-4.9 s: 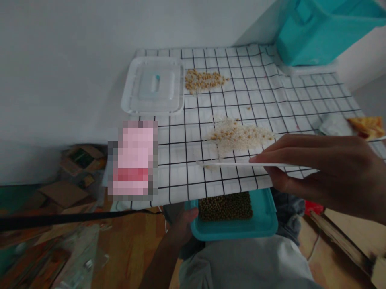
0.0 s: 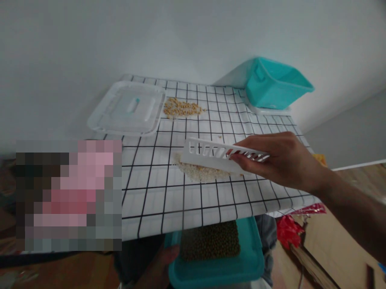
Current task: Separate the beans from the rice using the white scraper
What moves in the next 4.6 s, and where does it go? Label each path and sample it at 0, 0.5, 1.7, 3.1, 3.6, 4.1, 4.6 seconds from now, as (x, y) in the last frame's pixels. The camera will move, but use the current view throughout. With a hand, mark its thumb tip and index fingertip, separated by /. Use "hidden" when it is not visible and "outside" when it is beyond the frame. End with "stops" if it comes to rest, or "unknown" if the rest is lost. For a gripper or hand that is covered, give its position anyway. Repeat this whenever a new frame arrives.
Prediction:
white slotted scraper: (222, 156) (228, 141) (266, 163) (265, 182) (268, 199) (262, 220) (248, 185)
teal tub with beans: (215, 252) (217, 250) (227, 250) (233, 250) stops
left hand: (180, 244)/(190, 232) (183, 241)/(192, 229) (193, 243)/(195, 241) (199, 245)/(208, 229) (200, 246)/(210, 230) (196, 245)/(205, 243) (198, 245)/(207, 227)
right hand: (239, 160)/(235, 153) (241, 139)/(239, 137) (280, 169)/(279, 165) (287, 191)/(276, 185) (290, 211)/(275, 200) (300, 234)/(280, 222) (273, 202)/(262, 191)

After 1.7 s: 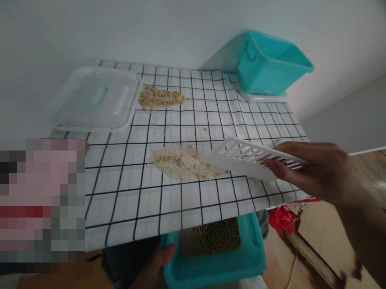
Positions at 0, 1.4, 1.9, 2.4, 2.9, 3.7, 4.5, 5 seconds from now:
white slotted scraper: (253, 160) (249, 182) (252, 203) (242, 229) (229, 187) (234, 233) (278, 194) (282, 184)
teal tub with beans: (214, 250) (220, 250) (219, 251) (217, 254) (217, 253) (215, 254) (223, 249) (229, 249)
pile of rice mixed with beans: (186, 163) (190, 166) (191, 170) (191, 170) (186, 166) (190, 165) stops
left hand: (178, 245)/(181, 243) (183, 248)/(196, 229) (183, 249)/(197, 230) (179, 249)/(190, 244) (180, 250)/(193, 227) (176, 252)/(190, 232) (188, 247)/(200, 225) (193, 244)/(206, 228)
right hand: (269, 167)/(267, 162) (273, 194)/(261, 186) (275, 218)/(259, 206) (284, 249)/(262, 232) (256, 208)/(243, 196) (283, 263)/(257, 241) (303, 206)/(291, 198) unknown

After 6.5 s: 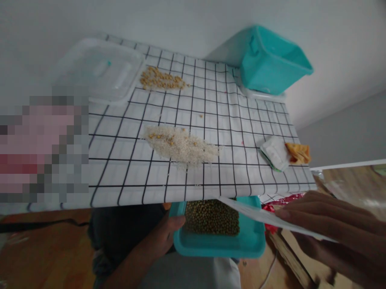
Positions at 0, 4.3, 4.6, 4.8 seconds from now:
white slotted scraper: (268, 218) (236, 148) (238, 162) (246, 162)
teal tub with beans: (217, 227) hidden (203, 231) (204, 231)
right hand: (305, 237)/(284, 220) (259, 155)/(253, 150) (261, 171)/(252, 161) (266, 171)/(258, 163)

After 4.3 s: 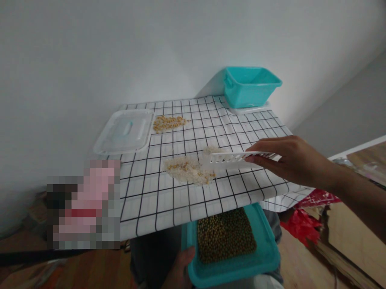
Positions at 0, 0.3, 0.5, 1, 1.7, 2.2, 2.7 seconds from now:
white slotted scraper: (235, 161) (240, 171) (247, 170) (255, 170) (260, 186) (250, 180) (228, 163)
teal tub with beans: hidden (232, 244) (233, 243) (235, 239) (236, 237) (233, 239) (231, 240)
right hand: (253, 162)/(249, 158) (260, 174)/(251, 167) (264, 173)/(257, 168) (271, 173)/(264, 169) (279, 190)/(266, 185) (272, 186)/(262, 181) (241, 164)/(237, 161)

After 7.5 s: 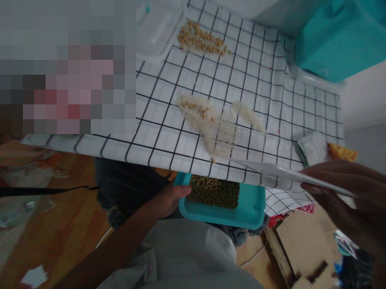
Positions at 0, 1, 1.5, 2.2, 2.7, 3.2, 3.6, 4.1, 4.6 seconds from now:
white slotted scraper: (286, 174) (276, 172) (247, 151) (232, 88) (215, 92) (226, 104) (239, 98) (235, 103) (216, 102)
teal tub with beans: (220, 201) (212, 203) (200, 194) (201, 198) (197, 202) (195, 202) (194, 201) stops
pile of rice mixed with beans: (205, 123) (205, 123) (205, 123) (210, 123) (200, 126) (190, 122) (194, 120) (190, 122) (185, 123)
left hand: (190, 189)/(202, 179) (183, 190)/(193, 178) (170, 186)/(179, 176) (171, 184)/(181, 181) (165, 187)/(183, 181) (165, 186)/(179, 180) (165, 186)/(179, 178) (165, 186)/(181, 181) (161, 187)/(177, 180)
right hand: (312, 192)/(300, 176) (296, 185)/(283, 171) (267, 162)/(256, 156) (256, 75)/(252, 92) (236, 77)/(238, 93) (248, 104)/(252, 113) (259, 95)/(265, 104) (256, 106)/(262, 109) (239, 100)/(241, 108)

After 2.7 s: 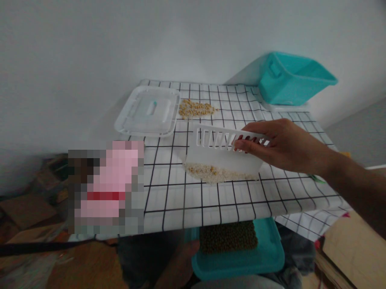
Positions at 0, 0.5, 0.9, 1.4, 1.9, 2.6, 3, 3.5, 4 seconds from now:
white slotted scraper: (226, 153) (237, 159) (243, 149) (242, 155) (229, 159) (238, 169) (237, 169) (233, 185) (246, 190)
teal tub with beans: (235, 249) (233, 249) (231, 248) (232, 248) (230, 250) (228, 250) (222, 249) (219, 249) (223, 249)
pile of rice mixed with beans: (216, 173) (207, 172) (209, 169) (207, 172) (203, 175) (198, 174) (197, 174) (199, 163) (199, 164)
left hand: (200, 242)/(212, 227) (199, 241)/(209, 228) (199, 240)/(207, 225) (200, 241)/(211, 228) (197, 243)/(207, 229) (194, 245)/(204, 228) (188, 245)/(197, 230) (186, 245)/(195, 223) (190, 247)/(201, 227)
right hand: (240, 145)/(242, 148) (255, 159)/(258, 160) (257, 148)/(263, 148) (259, 157)/(264, 155) (247, 158)/(248, 158) (255, 172)/(254, 168) (256, 173)/(255, 169) (250, 191)/(251, 185) (264, 199)/(264, 194)

